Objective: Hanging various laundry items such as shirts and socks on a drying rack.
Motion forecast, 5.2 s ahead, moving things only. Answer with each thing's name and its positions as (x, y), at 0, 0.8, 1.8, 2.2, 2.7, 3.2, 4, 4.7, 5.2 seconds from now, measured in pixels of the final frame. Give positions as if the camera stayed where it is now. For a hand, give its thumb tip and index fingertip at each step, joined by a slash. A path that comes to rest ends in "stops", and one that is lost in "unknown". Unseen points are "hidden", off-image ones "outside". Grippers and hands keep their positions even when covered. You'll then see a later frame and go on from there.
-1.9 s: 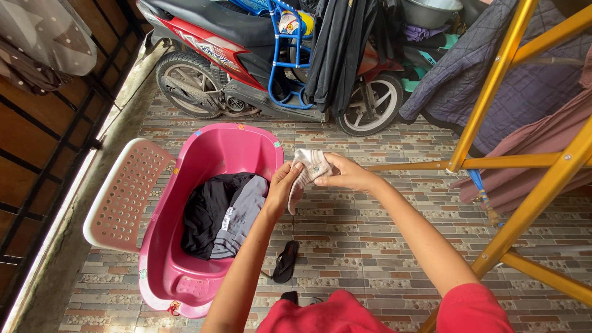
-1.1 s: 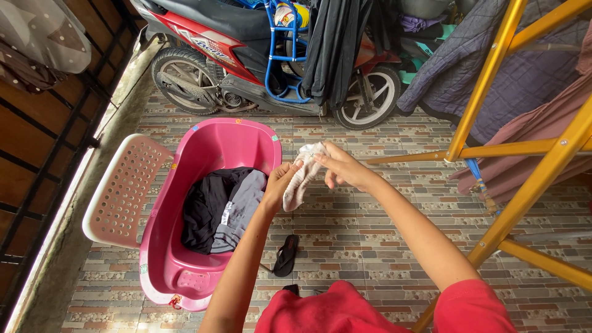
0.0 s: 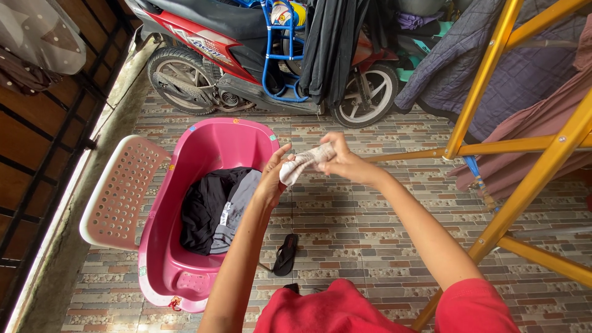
small cream striped sock: (306, 161) (316, 154) (351, 191) (407, 240) outside outside outside outside outside
left hand: (292, 156)/(290, 147) (299, 159)/(293, 156) (334, 189)/(332, 181) (384, 230)/(384, 227) outside outside outside outside outside
right hand: (321, 166)/(323, 143) (330, 154)/(328, 156) (380, 187)/(384, 183) (441, 249)/(442, 241) outside outside outside outside outside

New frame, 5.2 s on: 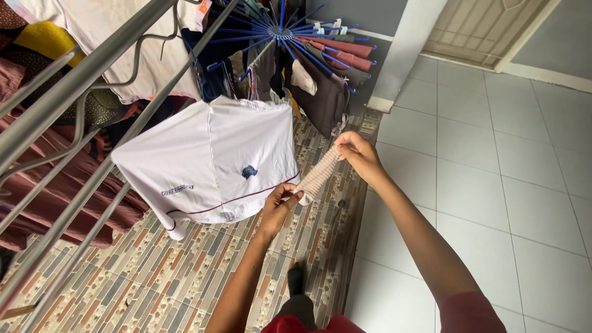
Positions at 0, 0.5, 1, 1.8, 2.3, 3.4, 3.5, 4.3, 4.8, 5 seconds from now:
small cream striped sock: (319, 173) (319, 72) (309, 61) (274, 48) (261, 68) (281, 71) (282, 70) (246, 81) (262, 75) (264, 71)
blue round multi-arm hanger: (279, 32) (279, 32) (279, 32) (281, 24) (286, 26) (296, 21) (301, 20) (298, 17) (303, 12) (306, 10)
left hand: (305, 193)/(301, 189) (326, 84)/(314, 70) (312, 31)/(310, 44) (285, 13)/(280, 22) (278, 44)/(272, 48) (299, 51)/(294, 56) (301, 51)/(296, 57) (262, 64)/(257, 66) (275, 60)/(270, 61) (280, 56)/(275, 58)
right hand: (340, 148)/(336, 142) (326, 46)/(323, 41) (300, 15)/(298, 11) (284, 28)/(284, 23) (286, 39)/(288, 38) (322, 37)/(322, 31) (310, 41)/(303, 28) (291, 63)/(274, 49) (304, 59)/(290, 45) (309, 53)/(294, 38)

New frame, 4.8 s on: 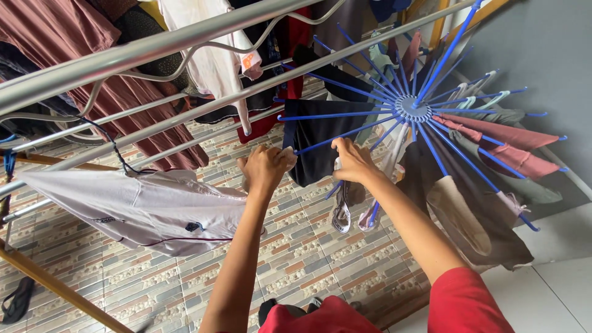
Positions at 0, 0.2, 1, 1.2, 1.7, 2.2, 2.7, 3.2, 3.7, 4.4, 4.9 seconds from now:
small cream striped sock: (289, 155) (288, 155) (277, 147) (285, 144) (301, 157) (309, 133) (301, 127) (293, 113) (293, 113) hidden hidden
left hand: (283, 159)/(280, 155) (286, 161)/(283, 158) (279, 152)/(274, 147) (285, 149)/(280, 143) (307, 152)/(303, 151) (278, 151)/(275, 145) (302, 153)/(291, 138) (194, 168)/(189, 162) (0, 286)/(0, 280) outside outside
right hand: (336, 175)/(332, 148) (339, 176)/(333, 146) (334, 176)/(329, 146) (335, 176)/(331, 148) (307, 146)/(307, 145) (336, 122)/(340, 123) (327, 114)/(330, 113) (171, 161)/(176, 164) outside outside outside

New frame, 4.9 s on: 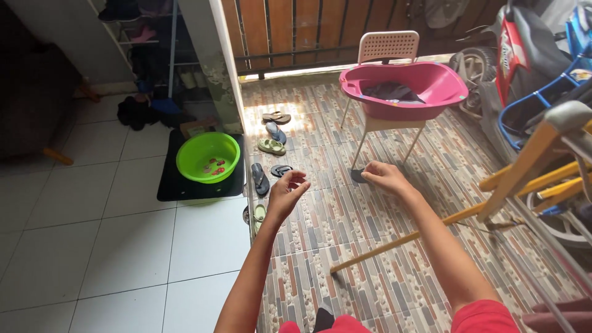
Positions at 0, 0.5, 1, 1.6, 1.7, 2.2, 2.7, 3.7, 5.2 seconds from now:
black trousers with grey lining: (392, 93) (392, 93) (392, 93) (392, 93) (392, 93) (392, 93) (392, 93) (399, 78) (467, 39)
left hand: (310, 185)/(305, 176) (316, 128)/(311, 123) (311, 76)/(309, 73) (338, 48)/(336, 48) (346, 42)/(344, 41) (375, 36)/(374, 36) (390, 58)/(388, 59) (393, 82)/(392, 85) (488, 9)/(496, 1)
right hand: (363, 178)/(364, 176) (364, 129)/(364, 129) (356, 84)/(357, 87) (376, 60)/(377, 63) (383, 56)/(384, 58) (409, 44)/(409, 47) (424, 47)/(423, 50) (424, 68)/(424, 70) (501, 6)/outside

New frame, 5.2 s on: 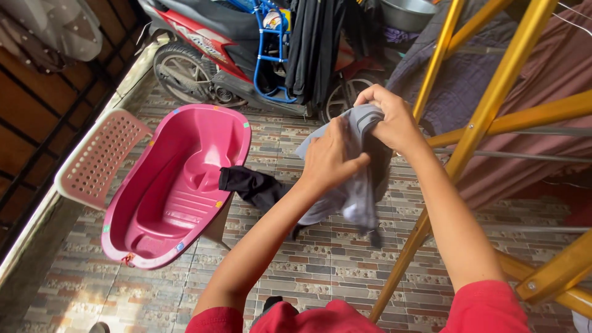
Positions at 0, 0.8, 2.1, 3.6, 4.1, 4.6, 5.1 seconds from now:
black trousers with grey lining: (338, 176) (327, 186) (308, 182) (314, 196) (312, 135) (329, 184) (347, 216)
left hand: (368, 157)/(347, 126) (287, 143)/(286, 134) (260, 156)/(259, 155) (256, 153)/(255, 151) (243, 107)/(243, 105) (258, 143)/(257, 137) (320, 181)/(320, 184)
right hand: (354, 123)/(355, 103) (398, 149)/(396, 150) (377, 186)/(379, 181) (390, 177)/(393, 174) (364, 185)/(373, 171) (407, 117)/(414, 122) (397, 149)/(403, 155)

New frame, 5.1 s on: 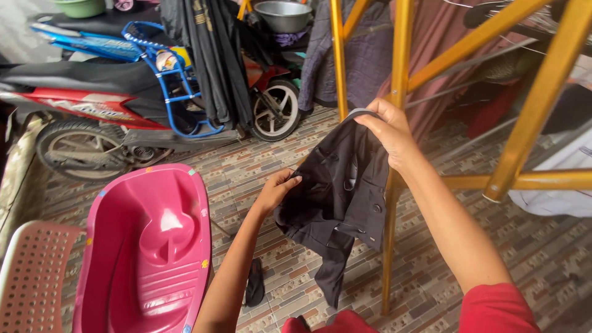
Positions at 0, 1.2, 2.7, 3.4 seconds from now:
black trousers with grey lining: (335, 194) (482, 255) (475, 235) (587, 282)
left hand: (298, 179)/(299, 181) (419, 183)/(418, 183) (464, 162)/(463, 164) (548, 203)/(541, 223)
right hand: (355, 116)/(361, 118) (560, 193)/(555, 199) outside outside

